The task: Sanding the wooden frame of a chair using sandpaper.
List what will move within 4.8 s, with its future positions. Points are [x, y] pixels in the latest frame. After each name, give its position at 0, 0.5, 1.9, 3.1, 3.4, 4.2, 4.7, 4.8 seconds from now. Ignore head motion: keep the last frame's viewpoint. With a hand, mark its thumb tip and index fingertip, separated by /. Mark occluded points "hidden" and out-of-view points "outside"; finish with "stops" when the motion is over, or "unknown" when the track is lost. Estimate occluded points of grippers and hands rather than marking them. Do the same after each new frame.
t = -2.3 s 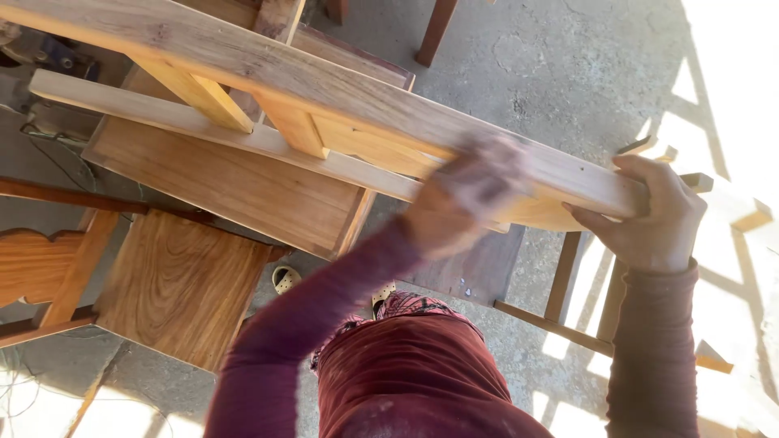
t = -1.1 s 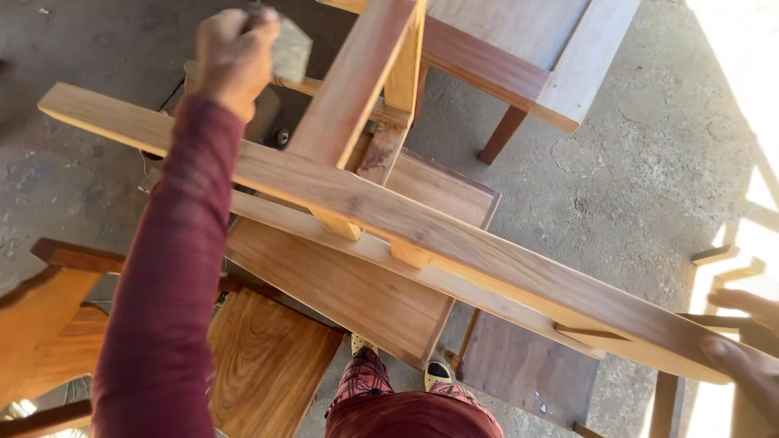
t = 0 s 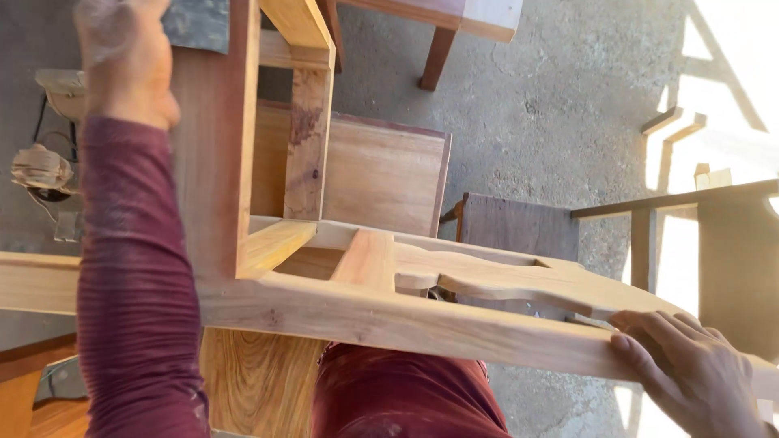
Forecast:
unfinished wooden chair frame: [365, 262] [361, 291] [423, 205] [419, 130] [405, 121] [412, 133] [401, 128] [401, 129]
dark piece of sandpaper: [192, 22] [143, 81] hidden hidden hidden hidden [318, 344] [337, 346]
left hand: outside [84, 77]/[120, 116] [50, 352]/[100, 295] [237, 330]/[243, 317] [249, 323]/[251, 315] [285, 317]/[278, 316] [319, 339]/[312, 341] [339, 343]/[332, 341]
right hand: [615, 337]/[625, 328] [518, 268]/[520, 248] [563, 176]/[588, 165] unknown

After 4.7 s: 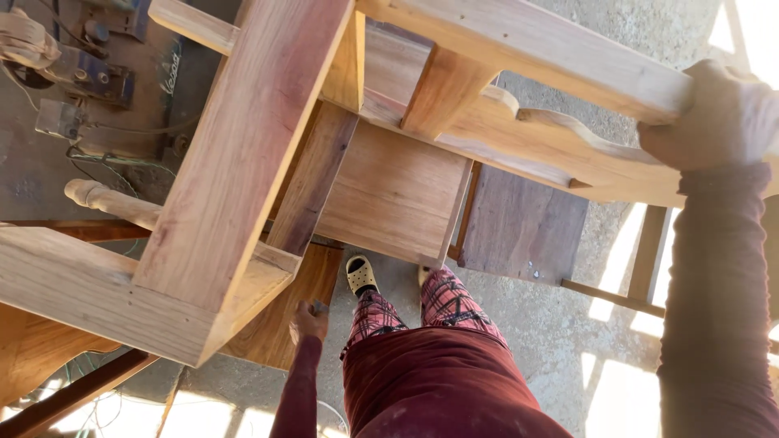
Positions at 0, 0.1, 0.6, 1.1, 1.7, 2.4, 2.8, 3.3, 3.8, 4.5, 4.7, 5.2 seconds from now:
unfinished wooden chair frame: [446, 91] [447, 92] [398, 82] [422, 84] [426, 72] [427, 64] [425, 59] [426, 63] [435, 67] [435, 70] [440, 75] [442, 75]
dark piece of sandpaper: [319, 308] [339, 312] [416, 185] [508, 156] [466, 140] [411, 108] [429, 114] [403, 101] [407, 105] [501, 132] [436, 109] [443, 113]
left hand: [321, 303]/[312, 305] [341, 310]/[334, 307] [418, 202]/[415, 182] [526, 164]/[530, 147] [479, 152]/[475, 129] [435, 117]/[431, 104] [452, 124]/[447, 110] [432, 119]/[428, 103] [426, 114]/[426, 101] [508, 139]/[508, 116] [467, 117]/[461, 96] [473, 123]/[469, 111]
right hand: [661, 105]/[689, 92] [648, 102]/[685, 82] [720, 170]/[733, 113] [683, 157]/[685, 122] [690, 145]/[696, 114] [691, 132]/[704, 98] [692, 129]/[706, 91] [693, 126]/[709, 88] [699, 124]/[720, 84] [697, 121]/[713, 84] stops

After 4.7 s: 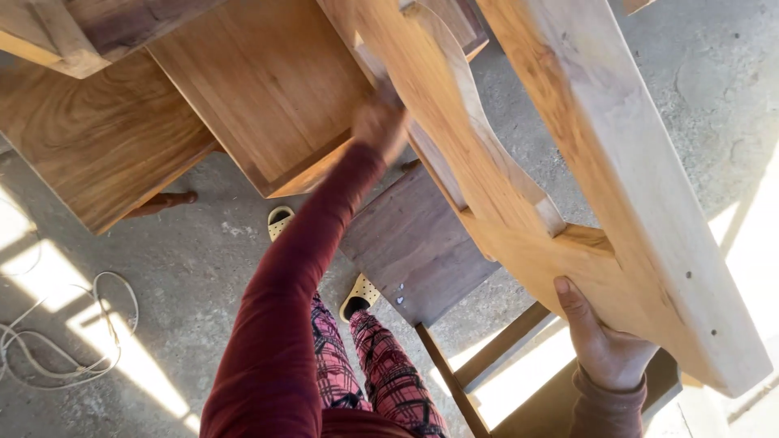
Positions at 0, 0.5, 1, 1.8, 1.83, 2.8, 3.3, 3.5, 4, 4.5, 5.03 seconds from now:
unfinished wooden chair frame: [347, 10] [352, 14] [360, 27] [382, 18] [382, 17] [388, 16] [382, 22] [373, 8] outside outside outside
dark piece of sandpaper: [387, 91] [395, 104] [393, 104] [386, 69] [385, 68] [382, 53] [377, 62] [446, 171] [438, 147] [457, 189] [468, 99]
left hand: [413, 127]/[419, 99] [415, 138]/[422, 125] [421, 139]/[425, 120] [411, 97]/[410, 84] [408, 92]/[407, 81] [407, 90]/[413, 59] [403, 88]/[409, 64] [450, 191]/[463, 169] [446, 166]/[457, 146] [455, 212]/[479, 192] [450, 149]/[491, 123]
right hand: [562, 284]/[608, 260] [563, 281]/[611, 259] [563, 275]/[617, 253] [569, 272]/[625, 251] [570, 272]/[625, 250] [574, 272]/[629, 248] [563, 270]/[625, 243] [568, 273]/[624, 244] [572, 273]/[624, 249] [583, 289]/[610, 267] [586, 278]/[601, 253]

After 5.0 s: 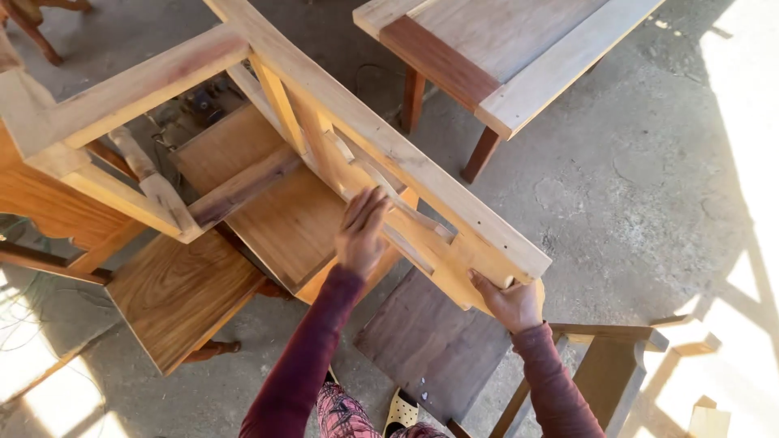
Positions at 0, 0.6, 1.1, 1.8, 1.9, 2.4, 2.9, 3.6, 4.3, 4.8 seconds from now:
unfinished wooden chair frame: [316, 140] [335, 159] [333, 164] [333, 162] [333, 165] [323, 161] [302, 154] [302, 158] [334, 171] [349, 174]
dark piece of sandpaper: [370, 198] [396, 205] [420, 242] [400, 207] [420, 226] [359, 184] [327, 170] [336, 175] [422, 227] [525, 261]
left hand: [370, 224]/[383, 207] [405, 228]/[421, 212] [409, 256]/[422, 239] [408, 231]/[420, 214] [412, 235]/[424, 222] [365, 201]/[376, 182] [340, 183]/[347, 172] [342, 189]/[351, 181] [424, 248]/[440, 237] [492, 272]/[523, 265]
right hand: [471, 284]/[482, 269] [478, 284]/[494, 277] [478, 287]/[497, 268] [479, 287]/[499, 273] [479, 289]/[498, 273] [476, 289]/[498, 279] [464, 290]/[492, 278] [470, 292]/[497, 278] [479, 292]/[507, 278] [485, 288]/[500, 272]

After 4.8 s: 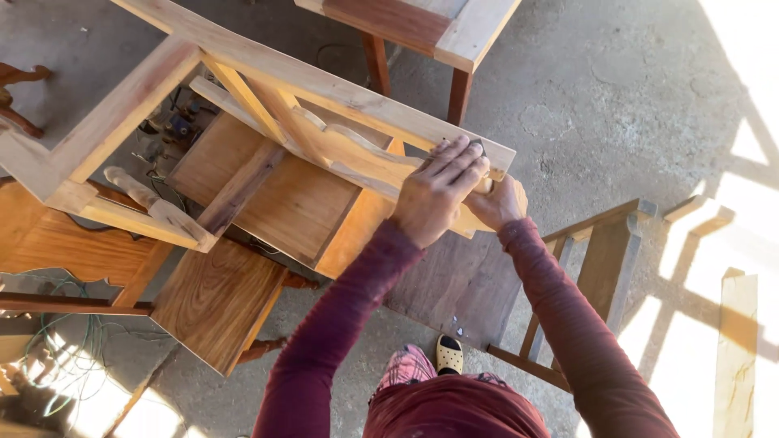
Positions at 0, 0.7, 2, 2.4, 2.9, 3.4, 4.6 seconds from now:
unfinished wooden chair frame: [292, 124] [269, 135] [316, 121] [299, 112] [298, 70] [279, 81] [201, 103]
dark piece of sandpaper: [472, 150] [369, 128] [352, 109] [361, 159] [366, 153] [344, 176] [196, 127]
left hand: [446, 171]/[470, 154] [374, 137]/[392, 124] [357, 116]/[355, 118] [365, 172]/[358, 160] [382, 167]/[368, 154] [363, 178]/[341, 173] [219, 127]/[198, 122]
right hand: [454, 191]/[467, 173] [459, 196]/[472, 193] [569, 225]/[551, 210] [536, 200]/[518, 194] [490, 156]/[470, 157] [439, 60]/[422, 66] [195, 35]/[188, 42]

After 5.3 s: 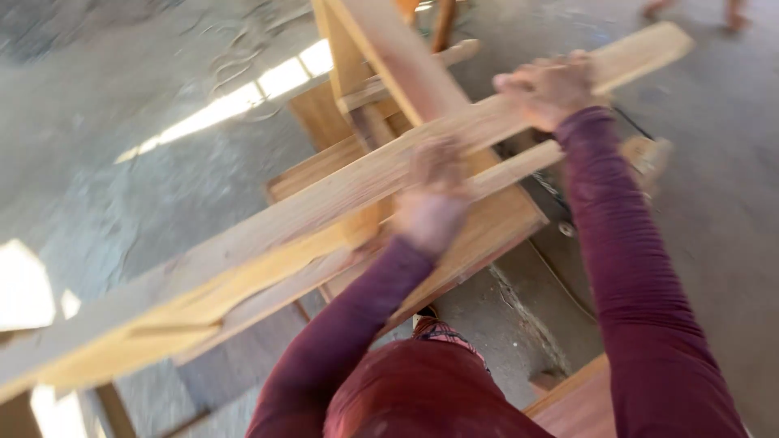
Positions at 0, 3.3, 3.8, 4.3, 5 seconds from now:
unfinished wooden chair frame: [359, 221] [377, 231] [370, 229] [369, 226] [368, 223]
dark piece of sandpaper: [438, 152] hidden [352, 260] [380, 237] [400, 227]
left hand: [445, 183]/[444, 143] [330, 275]/[335, 260] [364, 268]/[357, 258] [400, 245]/[390, 228] [413, 235]/[397, 220]
right hand: [501, 82]/[514, 90] [616, 69]/[611, 85] [591, 74]/[591, 79] unknown

